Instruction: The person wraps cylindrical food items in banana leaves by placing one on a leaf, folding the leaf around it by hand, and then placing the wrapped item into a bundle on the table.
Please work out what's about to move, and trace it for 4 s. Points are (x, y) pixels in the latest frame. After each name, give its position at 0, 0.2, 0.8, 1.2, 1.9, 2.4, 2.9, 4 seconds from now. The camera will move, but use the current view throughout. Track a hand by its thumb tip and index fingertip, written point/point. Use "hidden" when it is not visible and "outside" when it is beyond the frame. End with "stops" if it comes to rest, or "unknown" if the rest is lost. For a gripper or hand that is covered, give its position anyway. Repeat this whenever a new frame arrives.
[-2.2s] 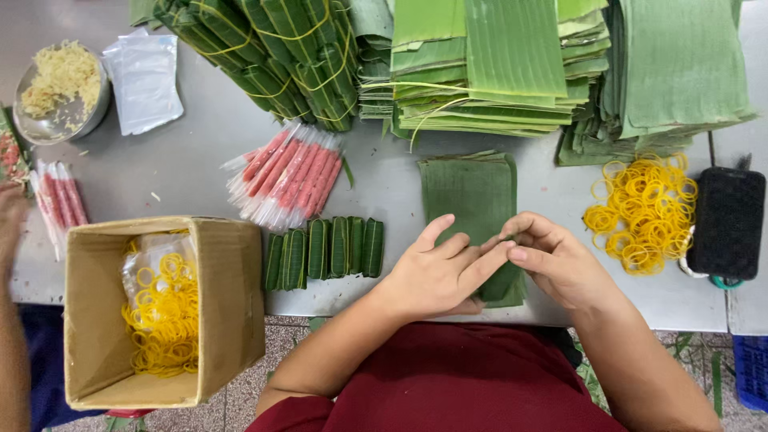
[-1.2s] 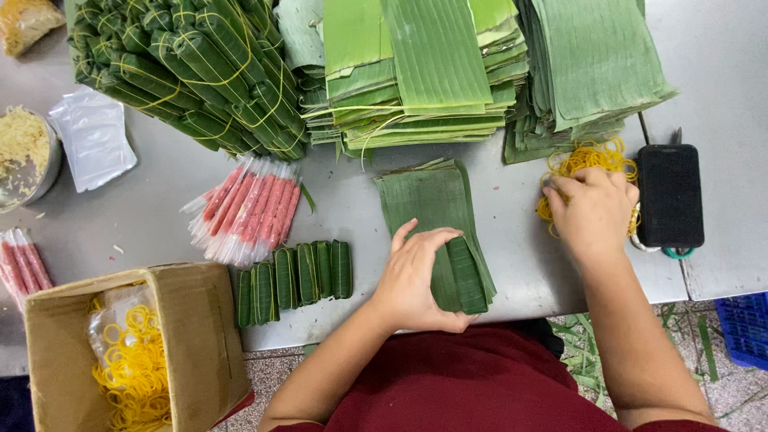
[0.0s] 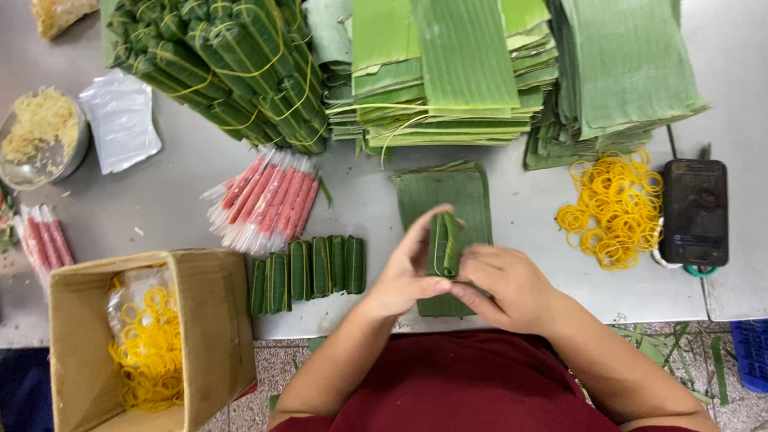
banana leaf wrapped roll: (444, 245) (378, 222) (441, 245) (428, 308) (287, 263) (283, 272) stops
yellow rubber band: (437, 250) (419, 261) (430, 251) (438, 312) hidden hidden hidden hidden
bright green banana leaf piece: (466, 54) (466, 54) (466, 54) (466, 54) (427, 58) (325, 213) (463, 236) (481, 271)
left hand: (447, 287)/(448, 213) (396, 255)/(395, 200) (452, 296)/(410, 215) (413, 365)/(416, 266) (317, 301)/(300, 260) (313, 213)/(314, 185) (445, 271)/(450, 249) (462, 275)/(475, 273)
right hand: (452, 295)/(461, 285) (463, 320)/(456, 307) (458, 287)/(442, 251) (450, 271)/(434, 278) (448, 117)/(447, 109) (533, 207)/(528, 209) (491, 264)/(486, 231) (497, 262)/(499, 229)

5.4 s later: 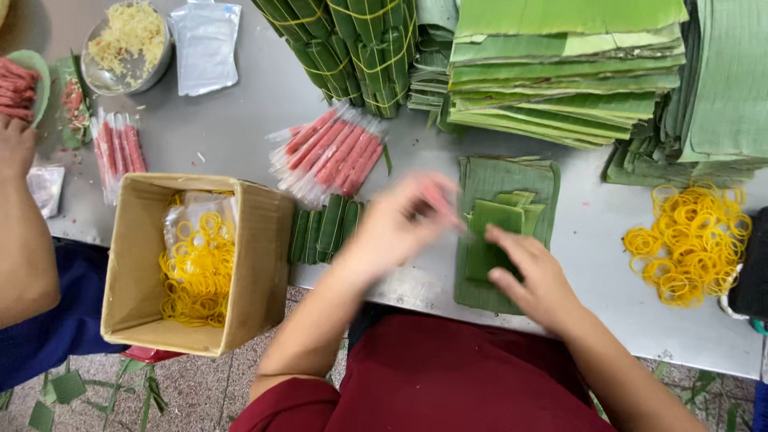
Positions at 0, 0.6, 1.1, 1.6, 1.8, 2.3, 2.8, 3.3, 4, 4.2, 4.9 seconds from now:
bright green banana leaf piece: (494, 238) (503, 234) (506, 227) (509, 221) (501, 234) (502, 246) (511, 234) hidden hidden hidden hidden
pink sausage in plastic sleeve: (442, 204) (499, 256) hidden hidden hidden hidden hidden hidden hidden hidden hidden
dark green banana leaf sheet: (528, 230) (528, 230) (528, 230) (528, 230) (515, 257) (520, 224) (515, 227) (513, 225) (515, 193) (514, 214) (530, 249)
left hand: (443, 220)/(444, 193) (481, 249)/(465, 253) (491, 249)/(494, 238) (491, 251)/(492, 241) (479, 310)/(486, 299) (490, 300)/(484, 289) (498, 234)/(490, 227) (494, 231)/(492, 223) (495, 208)/(502, 181) (514, 226)/(513, 189) (502, 288)/(513, 196)
right hand: (491, 278)/(490, 240) (521, 262)/(529, 261) (510, 256)/(511, 239) (515, 254)/(511, 232) (513, 265)/(509, 244) (512, 307)/(509, 254) (505, 271)/(510, 249) (509, 251)/(508, 231) (513, 214)/(515, 185) (533, 224)/(530, 186) (509, 293)/(523, 219)

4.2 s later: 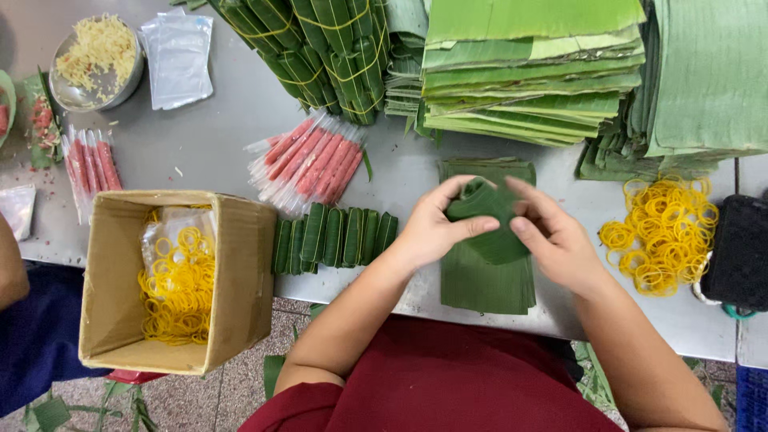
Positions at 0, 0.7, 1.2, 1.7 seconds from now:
dark green banana leaf sheet: (487, 218) (504, 255) (496, 270) (513, 286)
left hand: (494, 228)/(491, 192) (485, 290)/(490, 199) (489, 281)/(501, 233) (487, 283)/(523, 279)
right hand: (512, 225)/(508, 188) (493, 294)/(502, 221) (484, 288)/(484, 252) (495, 284)/(499, 270)

